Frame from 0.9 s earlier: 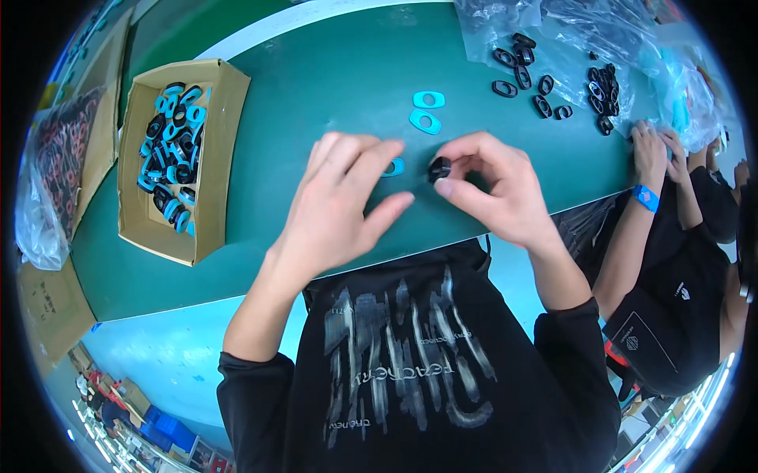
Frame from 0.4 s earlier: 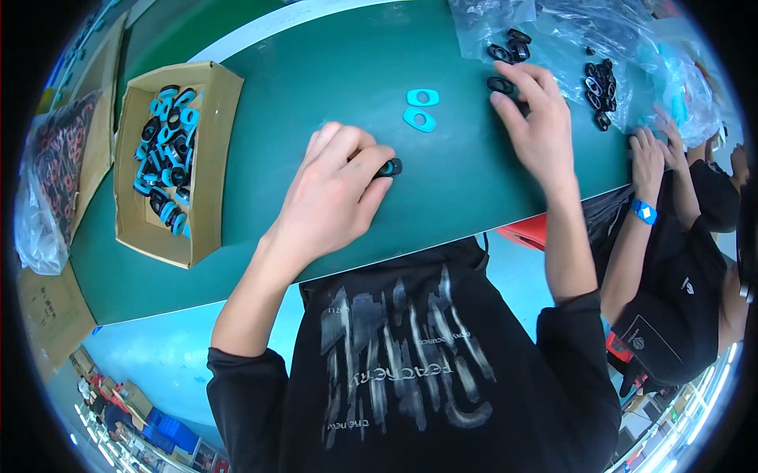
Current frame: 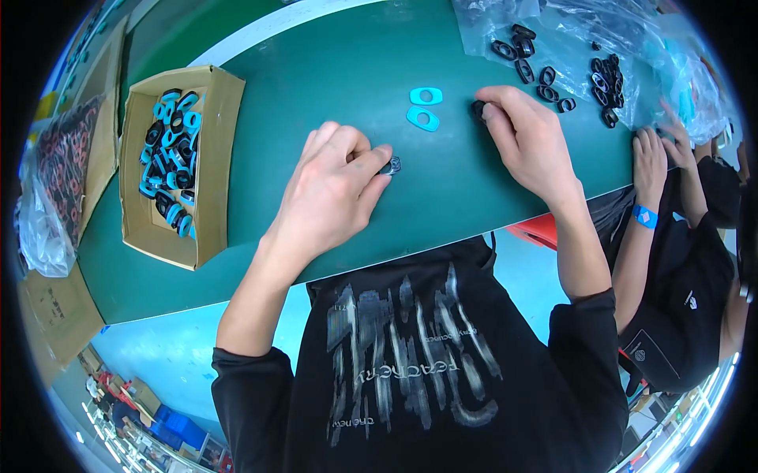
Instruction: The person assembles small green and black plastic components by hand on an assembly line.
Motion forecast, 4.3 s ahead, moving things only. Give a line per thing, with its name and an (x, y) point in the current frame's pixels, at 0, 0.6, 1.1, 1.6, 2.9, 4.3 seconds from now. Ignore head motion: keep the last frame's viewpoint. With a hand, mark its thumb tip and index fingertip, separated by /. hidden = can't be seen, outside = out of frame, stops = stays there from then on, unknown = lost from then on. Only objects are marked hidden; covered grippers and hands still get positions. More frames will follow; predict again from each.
black oval plastic shell: (480, 111) (488, 118) (457, 127) (469, 111) (425, 117) hidden
black oval plastic shell: (503, 50) (503, 50) (503, 50) (503, 50) (503, 50) (454, 102)
left hand: (379, 180)/(387, 158) (385, 178)/(391, 151) (385, 178)/(391, 155) (385, 180)/(390, 158) (385, 181)/(390, 159) (230, 123)/(211, 103)
right hand: (485, 110)/(483, 91) (472, 133)/(479, 107) (475, 135)/(474, 119) (480, 117)/(489, 116) (433, 129)/(437, 108) (449, 113)/(452, 92)

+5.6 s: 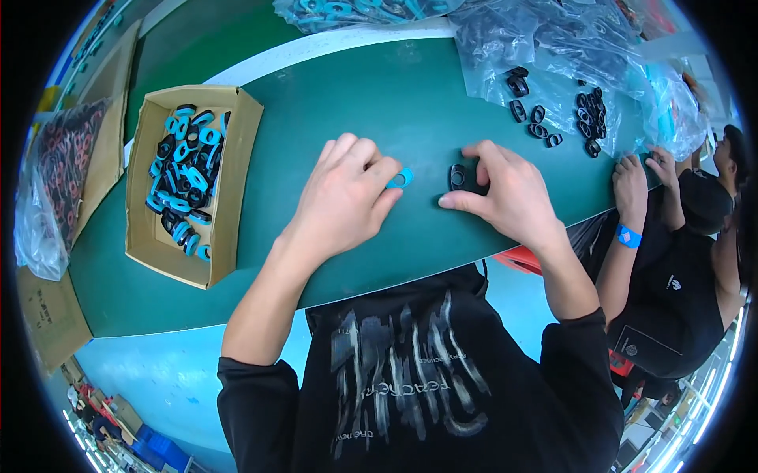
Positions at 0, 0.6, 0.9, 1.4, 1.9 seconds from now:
black oval plastic shell: (457, 177) (439, 182) (444, 181) (389, 185) (391, 186)
left hand: (393, 192)/(392, 176) (411, 199)/(416, 168) (426, 193)/(433, 176) (381, 198)/(390, 176) (381, 201)/(391, 180)
right hand: (463, 187)/(465, 157) (469, 158)/(473, 128) (544, 100)/(553, 91) stops

